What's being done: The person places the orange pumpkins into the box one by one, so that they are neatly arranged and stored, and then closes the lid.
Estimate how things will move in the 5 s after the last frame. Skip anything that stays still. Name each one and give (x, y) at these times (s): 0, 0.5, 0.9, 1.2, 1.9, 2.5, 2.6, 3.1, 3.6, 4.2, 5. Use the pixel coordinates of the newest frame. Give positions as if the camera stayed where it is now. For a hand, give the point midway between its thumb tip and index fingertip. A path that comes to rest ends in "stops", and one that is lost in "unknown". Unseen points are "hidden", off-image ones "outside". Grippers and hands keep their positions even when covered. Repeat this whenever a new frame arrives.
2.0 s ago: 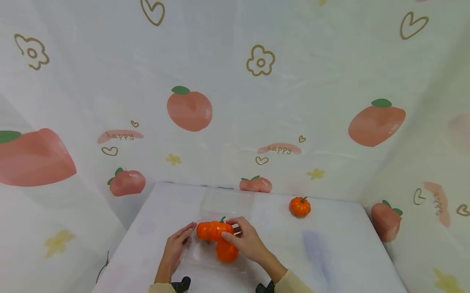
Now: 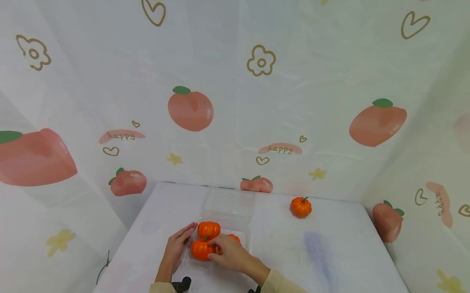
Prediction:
right hand: (205, 254) (209, 247) (217, 237) (225, 231) (238, 220) (255, 213) (258, 212) (271, 208) (285, 206) (295, 208) (301, 210)

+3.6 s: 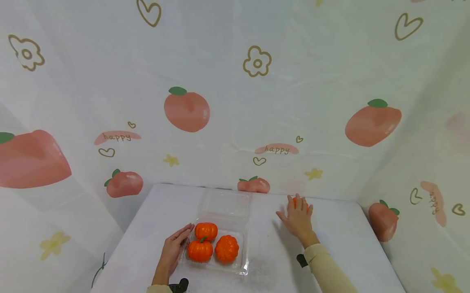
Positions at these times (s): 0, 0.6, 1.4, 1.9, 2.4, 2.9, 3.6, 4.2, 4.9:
small orange pumpkin: (296, 203) (296, 205) (297, 207) (302, 205) (301, 207) (299, 207) (287, 209) (280, 211) (269, 213)
right hand: (282, 206) (292, 208) (298, 210) (302, 208) (303, 211) (299, 210) (288, 211) (278, 213) (266, 216)

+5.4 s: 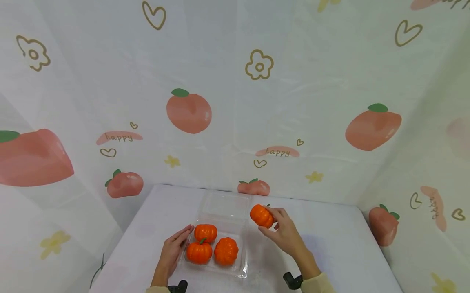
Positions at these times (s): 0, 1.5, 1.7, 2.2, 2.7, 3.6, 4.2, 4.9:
small orange pumpkin: (261, 216) (230, 246) (227, 250) (225, 256) (227, 256) (226, 259) (226, 258) (228, 261)
small orange pumpkin: (226, 251) (226, 251) (226, 251) (226, 251) (226, 238) stops
right hand: (260, 219) (229, 248) (226, 252) (224, 260) (226, 259) (227, 262) (227, 259) (234, 238)

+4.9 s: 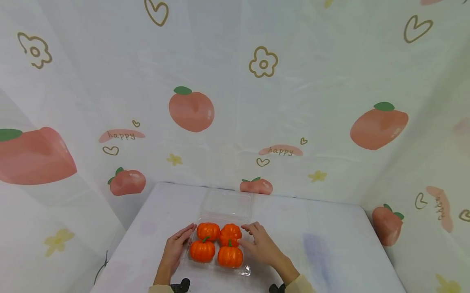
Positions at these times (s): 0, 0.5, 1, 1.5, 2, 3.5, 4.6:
right hand: (237, 237) (249, 221) (254, 217) (253, 216) (254, 215) (257, 207) (256, 211)

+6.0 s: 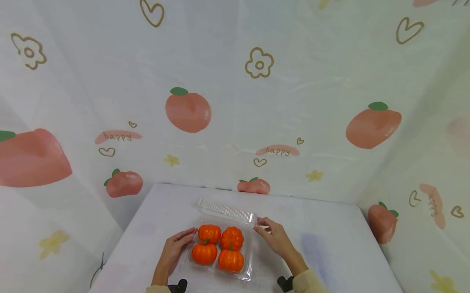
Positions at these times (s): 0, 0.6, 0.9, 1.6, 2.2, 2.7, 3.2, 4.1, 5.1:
clear plastic clamshell box: (222, 243) (220, 244) (220, 245) (221, 245) (223, 242) (224, 237) (228, 229) (230, 222) (232, 222)
small orange pumpkin: (204, 254) (204, 254) (204, 254) (205, 252) (208, 251) (210, 247) (214, 237) (217, 230) (219, 229)
small orange pumpkin: (231, 261) (231, 261) (231, 261) (231, 259) (235, 255) (237, 249) (240, 240) (241, 234) (243, 234)
small orange pumpkin: (231, 238) (231, 238) (231, 238) (232, 238) (234, 234) (234, 229) (239, 221) (240, 216) (242, 216)
left hand: (191, 233) (189, 235) (186, 231) (190, 230) (191, 230) (192, 230) (195, 222) (199, 240) (201, 236)
right hand: (252, 227) (250, 238) (249, 241) (252, 240) (252, 244) (253, 255) (253, 256) (253, 250) (254, 251)

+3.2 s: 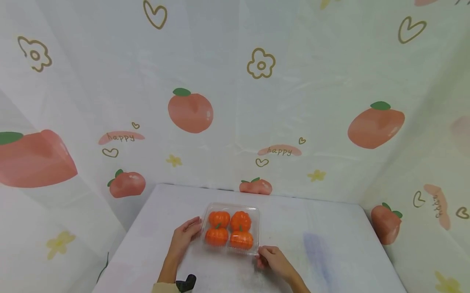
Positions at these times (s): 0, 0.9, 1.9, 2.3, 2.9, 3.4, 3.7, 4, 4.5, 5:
small orange pumpkin: (217, 237) (219, 230) (221, 229) stops
left hand: (197, 222) (201, 240) (203, 237) (203, 236) (203, 237) (203, 236) (203, 238) (202, 237) (202, 237) (200, 233)

